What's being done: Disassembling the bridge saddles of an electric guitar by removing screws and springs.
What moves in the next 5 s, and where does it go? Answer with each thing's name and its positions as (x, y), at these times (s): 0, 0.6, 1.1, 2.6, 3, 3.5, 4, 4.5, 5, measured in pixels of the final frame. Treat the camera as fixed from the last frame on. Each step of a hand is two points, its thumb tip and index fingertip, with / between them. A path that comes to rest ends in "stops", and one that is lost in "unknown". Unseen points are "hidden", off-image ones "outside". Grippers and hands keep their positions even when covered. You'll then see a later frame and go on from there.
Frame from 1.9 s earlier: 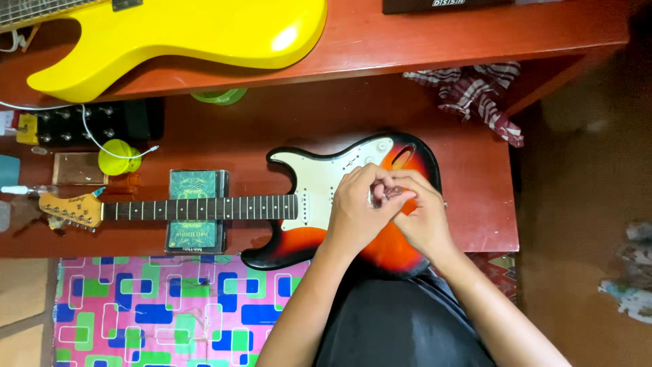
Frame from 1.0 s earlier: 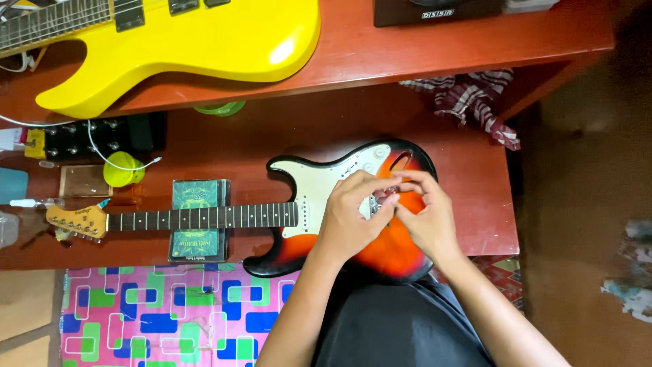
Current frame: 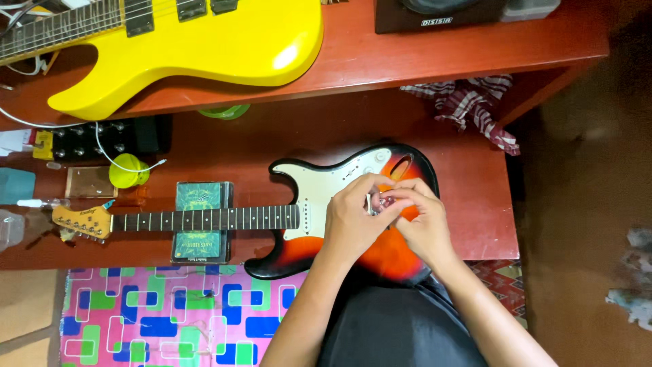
red-handled screwdriver: (384, 202) (388, 196) (393, 199) (379, 197) (346, 190) (263, 199) (282, 209) (278, 218) (283, 217)
left hand: (401, 203)/(392, 187) (360, 205)/(372, 199) (372, 215)/(373, 212) (373, 211)/(372, 210) (325, 211)/(325, 207) (195, 194)/(197, 190) (189, 206)/(200, 187) (167, 218)/(177, 211) (176, 208)/(195, 213)
right hand: (386, 214)/(385, 196) (392, 204)/(393, 182) (401, 198)/(401, 178) (386, 195)/(391, 176) (359, 178)/(353, 171) (271, 189)/(274, 188) (295, 199)/(298, 197) (288, 207)/(292, 204) (294, 206)/(297, 203)

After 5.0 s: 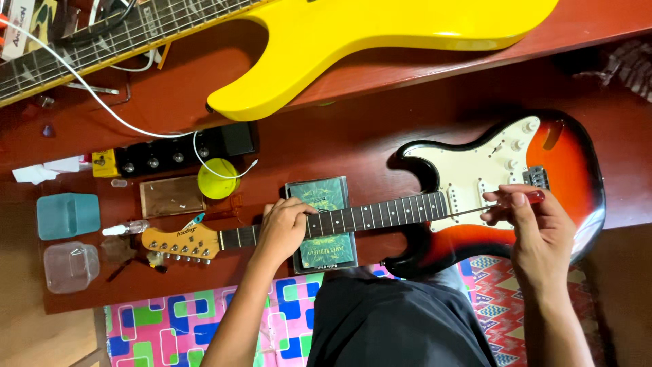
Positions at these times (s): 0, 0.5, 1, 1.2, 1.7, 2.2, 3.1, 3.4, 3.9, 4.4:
red-handled screwdriver: (489, 208) (479, 207) (485, 204) (504, 203) (603, 174) (585, 176) (619, 166) (604, 167) (602, 159) (600, 171)
left hand: (298, 213)/(315, 215) (296, 214)/(320, 212) (298, 217)/(322, 212) (298, 219)/(320, 212) (411, 204)/(426, 199) (529, 188)/(531, 184) (637, 173)/outside (629, 168)/(644, 158) (644, 163)/(644, 153) (628, 175)/(618, 164)
right hand: (518, 193)/(504, 189) (502, 193)/(489, 190) (510, 190)/(496, 185) (538, 187)/(521, 182) (635, 164)/(622, 166) (596, 168)/(584, 173) (589, 172)/(584, 174) (583, 184)/(584, 162) (585, 178)/(583, 159) (585, 179)/(583, 165)

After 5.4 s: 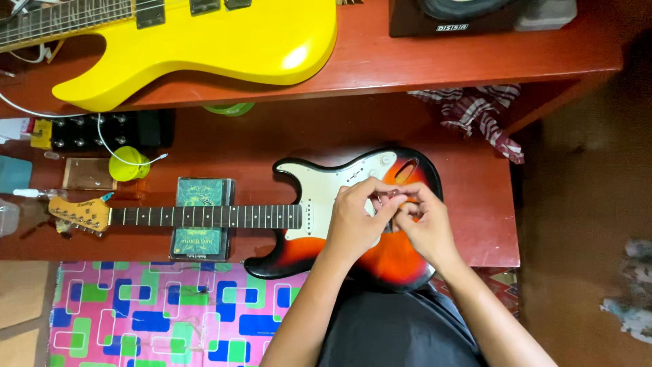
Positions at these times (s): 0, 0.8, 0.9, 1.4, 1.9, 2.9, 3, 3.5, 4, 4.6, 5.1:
left hand: (401, 202)/(399, 192) (396, 197)/(387, 190) (398, 197)/(393, 185) (392, 199)/(394, 184) (397, 202)/(388, 187) (389, 200)/(391, 191) (388, 200)/(385, 189) (401, 206)/(394, 186) (399, 200)/(400, 187) (404, 198)/(403, 180) (400, 200)/(404, 185)
right hand: (398, 213)/(397, 182) (392, 210)/(387, 190) (397, 203)/(391, 189) (392, 204)/(394, 183) (388, 212)/(383, 188) (399, 211)/(396, 178) (390, 214)/(390, 188) (394, 209)/(389, 191) (397, 202)/(400, 180) (395, 204)/(397, 191) (398, 207)/(395, 183)

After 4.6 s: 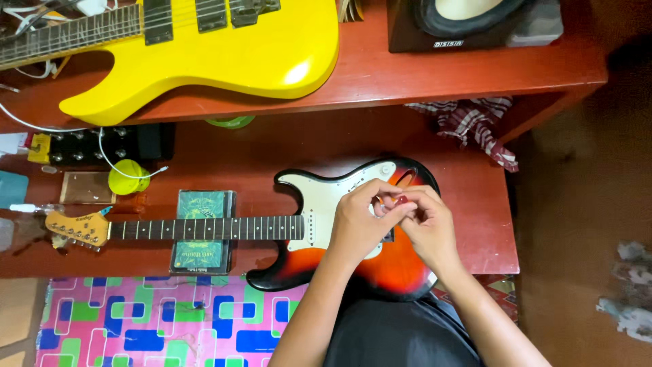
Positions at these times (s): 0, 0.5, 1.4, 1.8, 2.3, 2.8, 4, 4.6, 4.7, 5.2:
red-handled screwdriver: (395, 202) (396, 201) (406, 210) (409, 214) (361, 210) (264, 210) (261, 201) (253, 200) (250, 200) hidden
bunch of small metal screws: (203, 210) (203, 210) (203, 210) (203, 210) (203, 210) (203, 210) (222, 207) (180, 217) stops
left hand: (407, 205)/(405, 188) (403, 208)/(407, 193) (370, 218)/(380, 207) (379, 221)/(381, 216) (293, 229)/(296, 214) (159, 232)/(162, 236) (186, 213)/(195, 202) (177, 211)/(197, 190) (176, 211)/(197, 189) (169, 199)/(194, 190)
right hand: (397, 212)/(399, 200) (400, 215)/(396, 192) (413, 211)/(412, 193) (413, 212)/(418, 190) (359, 205)/(353, 200) (209, 210)/(209, 203) (224, 215)/(227, 211) (209, 217)/(222, 209) (207, 216)/(218, 208) (169, 226)/(178, 221)

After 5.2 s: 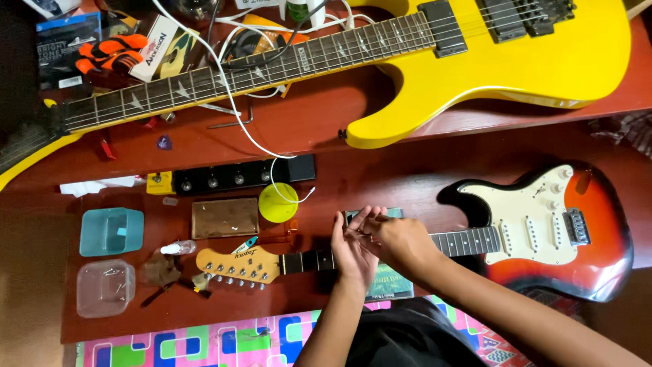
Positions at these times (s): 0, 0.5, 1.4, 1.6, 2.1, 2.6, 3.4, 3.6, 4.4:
red-handled screwdriver: hidden hidden (330, 289) (241, 311) (144, 349) (145, 362) outside outside (631, 265)
bunch of small metal screws: (358, 240) (346, 241) hidden hidden hidden (105, 273) (105, 273) (105, 273) hidden
left hand: (345, 218)/(369, 206) (327, 220)/(345, 224) (225, 274)/(247, 295) (121, 293)/(147, 313) (107, 269)/(112, 286) (77, 285)/(86, 298) outside outside/(483, 366) (582, 252)/(581, 252)
right hand: (368, 249)/(376, 242) (401, 230)/(401, 225) (265, 307)/(262, 300) (179, 337)/(167, 324) (127, 340)/(125, 324) (138, 343)/(132, 332) (452, 363)/(438, 355) (494, 362)/(483, 357) (646, 263)/(627, 267)

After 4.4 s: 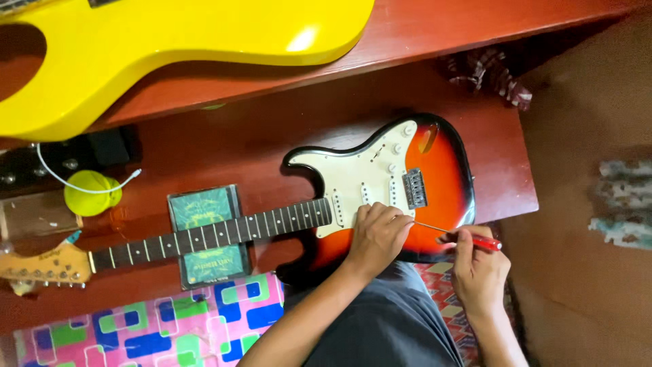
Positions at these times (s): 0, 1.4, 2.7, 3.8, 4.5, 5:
red-handled screwdriver: (455, 234) (448, 219) (459, 214) (450, 205) (455, 214) (457, 216)
left hand: (410, 224)/(411, 224) (417, 224)/(420, 221) (483, 220)/(469, 214) (473, 212)/(469, 202) (414, 221)/(420, 214) (414, 220)/(415, 218)
right hand: (465, 232)/(455, 236) (446, 219)/(443, 221) (449, 224)/(444, 205) (444, 218)/(442, 201) (457, 219)/(456, 202) (461, 220)/(456, 213)

